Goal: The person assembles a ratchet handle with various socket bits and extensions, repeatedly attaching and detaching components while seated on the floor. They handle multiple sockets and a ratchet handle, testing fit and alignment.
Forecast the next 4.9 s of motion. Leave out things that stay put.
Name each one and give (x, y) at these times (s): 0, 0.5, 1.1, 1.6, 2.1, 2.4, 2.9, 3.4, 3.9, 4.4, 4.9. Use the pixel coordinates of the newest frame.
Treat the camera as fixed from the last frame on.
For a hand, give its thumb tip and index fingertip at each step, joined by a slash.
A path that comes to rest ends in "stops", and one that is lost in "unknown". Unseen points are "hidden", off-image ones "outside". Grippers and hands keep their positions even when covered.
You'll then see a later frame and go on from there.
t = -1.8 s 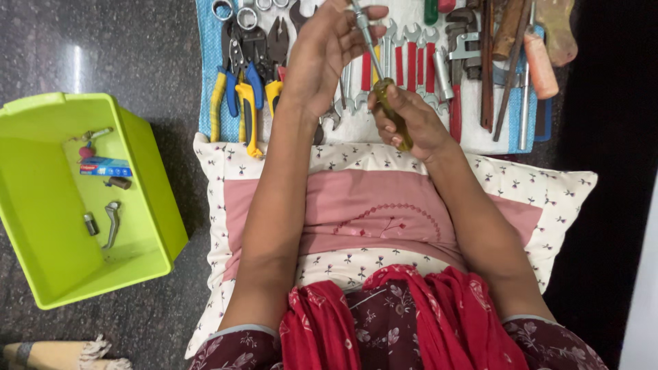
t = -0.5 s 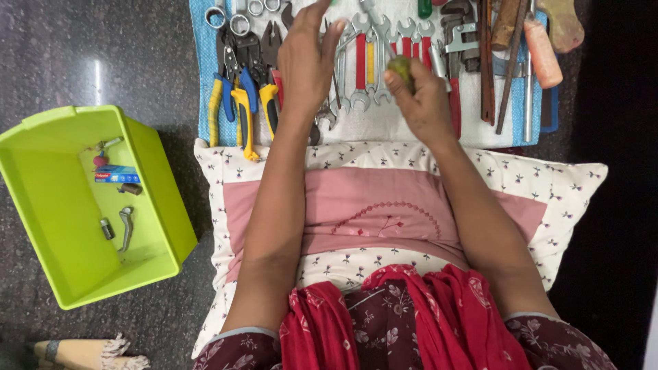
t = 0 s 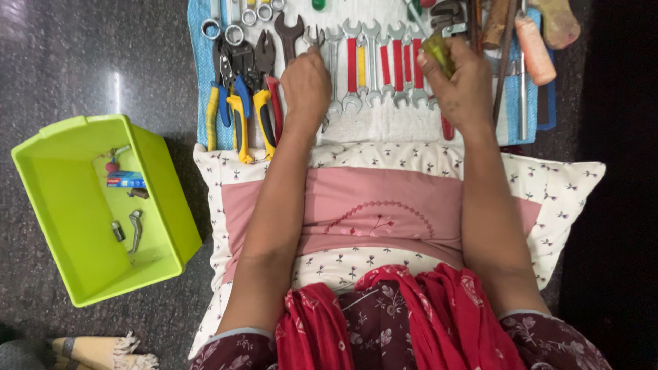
yellow-handled socket driver with extension: (429, 39) (390, 16) (378, 15) (332, 37) (338, 32) (345, 34) (347, 40) (345, 30) (347, 30) (341, 36) (343, 37)
strip of yellow tape: hidden outside outside outside (314, 2) (325, 5) (326, 12) (324, 4) (323, 2) (314, 8) (316, 12)
left hand: (316, 64)/(316, 60) (316, 68)/(310, 55) (329, 46)/(316, 44) (311, 10)/outside (316, 8)/outside (329, 14)/outside (318, 11)/(320, 2) (318, 5)/(316, 2) (310, 2)/outside (305, 8)/(310, 7) (309, 11)/(308, 17)
right hand: (419, 58)/(430, 54) (393, 69)/(388, 70) (383, 74)/(382, 63) (366, 99)/(363, 73) (364, 92)/(366, 74) (363, 92)/(362, 77) (367, 91)/(367, 74) (369, 87)/(367, 76) (366, 85)/(366, 80) (373, 86)/(373, 73) (376, 86)/(378, 76)

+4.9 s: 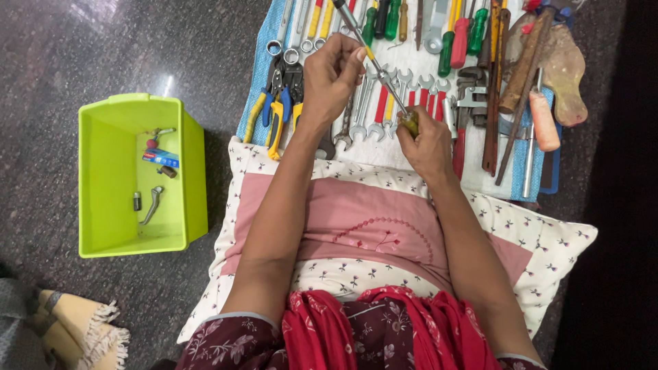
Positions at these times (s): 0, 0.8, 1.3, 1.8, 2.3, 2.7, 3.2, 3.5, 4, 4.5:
yellow-handled socket driver with extension: (383, 77) (374, 78) (382, 78) (381, 76) (377, 81) (379, 81) (372, 91) (372, 85) (380, 78) (363, 89)
strip of yellow tape: (368, 52) (355, 54) (361, 55) (361, 53) (354, 60) (356, 64) (351, 54) (349, 60) (356, 57) (337, 47)
left hand: (363, 50)/(360, 56) (350, 52)/(349, 58) (356, 57)/(357, 62) (343, 49)/(349, 41) (361, 61)/(357, 77) (360, 64)/(356, 83) (349, 56)/(349, 72) (347, 60)/(344, 77) (356, 61)/(356, 77) (336, 50)/(341, 64)
right hand: (402, 124)/(405, 115) (392, 120)/(401, 106) (395, 117)/(408, 101) (394, 118)/(407, 103) (396, 124)/(405, 106) (400, 118)/(413, 101) (399, 131)/(379, 139) (390, 127)/(398, 108) (404, 119)/(413, 95) (401, 128)/(376, 138)

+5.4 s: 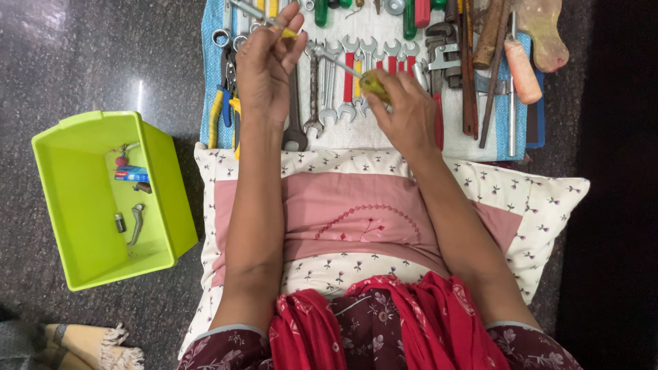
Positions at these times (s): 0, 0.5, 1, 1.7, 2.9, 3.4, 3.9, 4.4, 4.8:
yellow-handled socket driver with extension: (324, 53) (317, 65) (329, 49) (321, 68) (364, 44) (369, 66) (367, 77) stops
strip of yellow tape: (287, 34) (271, 31) (281, 23) (279, 23) (289, 21) (354, 60) (376, 89) (416, 68) (388, 81)
left hand: (274, 31)/(280, 43) (253, 30)/(259, 41) (267, 30)/(268, 48) (256, 32)/(260, 47) (248, 18)/(286, 35) (335, 53)/(357, 54) (362, 67)/(370, 87) (342, 58)/(345, 82) (355, 81)/(356, 80)
right hand: (369, 96)/(377, 74) (368, 96)/(352, 110) (370, 86)/(384, 77) (367, 96)/(345, 114) (391, 78)/(399, 64) (388, 81)/(399, 67) (387, 88)/(382, 86) (420, 67)/(422, 69) (393, 86)/(393, 79)

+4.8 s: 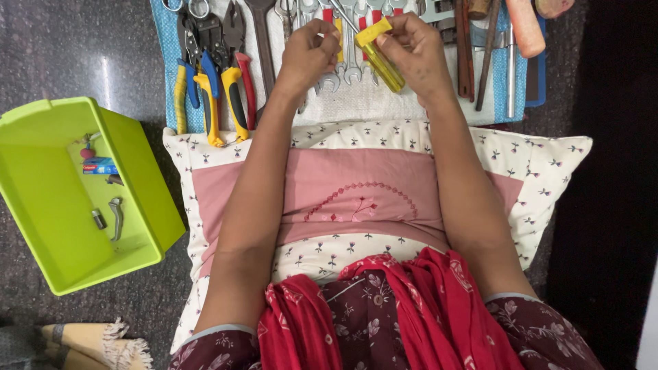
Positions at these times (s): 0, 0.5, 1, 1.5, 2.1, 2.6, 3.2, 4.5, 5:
strip of yellow tape: (373, 32) (360, 37) (362, 42) (374, 45) (380, 50) (380, 51) (376, 47) (535, 44) (530, 41)
left hand: (336, 35)/(337, 34) (353, 43)/(353, 40) (355, 48)/(355, 48) (366, 53)/(365, 39) (367, 55)/(366, 52) (370, 54)/(367, 51) (360, 52)/(358, 51) (355, 42)/(360, 42) (355, 46)/(359, 46)
right hand: (380, 38)/(379, 30) (371, 50)/(367, 39) (375, 33)/(373, 37) (388, 31)/(389, 30) (386, 50)/(387, 41) (385, 53)/(392, 46) (386, 45)/(390, 40) (541, 37)/(547, 43) (548, 37)/(557, 42)

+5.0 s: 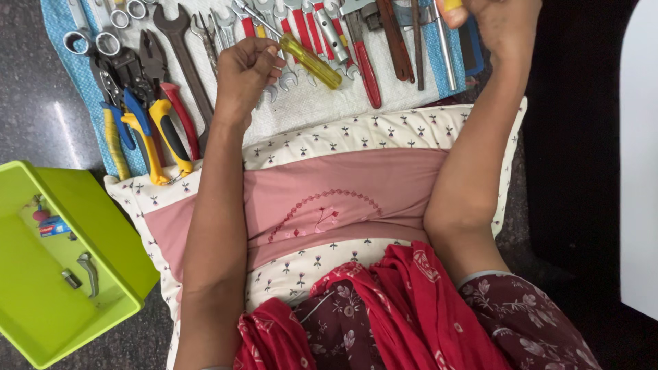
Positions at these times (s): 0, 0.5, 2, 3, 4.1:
yellow-handled socket driver with extension: (280, 36) (280, 36) (280, 36) (280, 36) (253, 20)
left hand: (274, 49)/(279, 49) (273, 48)/(278, 48) (273, 49)/(279, 48) (272, 51)/(278, 50) (235, 36)/(237, 23)
right hand: outside/(479, 1) (455, 22)/(470, 14) (462, 9)/(472, 20) (443, 22)/(451, 33) (290, 72)/(288, 36)

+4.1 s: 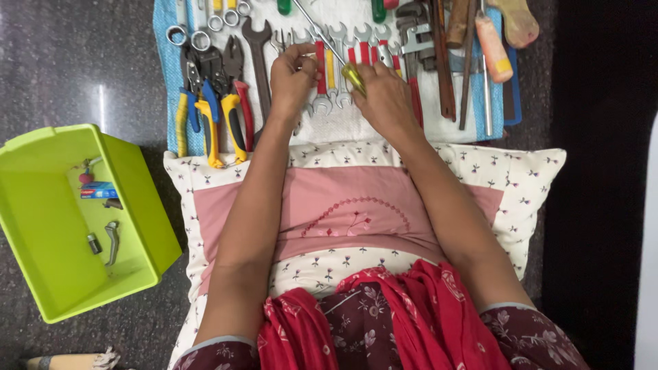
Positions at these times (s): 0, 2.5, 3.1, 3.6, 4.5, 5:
yellow-handled socket driver with extension: (334, 49) (328, 99) (324, 88) (314, 112) (340, 79) (349, 75)
left hand: (313, 59)/(316, 50) (232, 34)/(245, 33) (223, 26)/(256, 18) (170, 27)/(213, 51) (278, 34)/(279, 27) (320, 52)/(314, 31)
right hand: (352, 96)/(358, 67) (346, 119)/(352, 115) (338, 110)/(350, 107) (335, 128)/(347, 129) (345, 105)/(351, 91) (353, 107)/(354, 84)

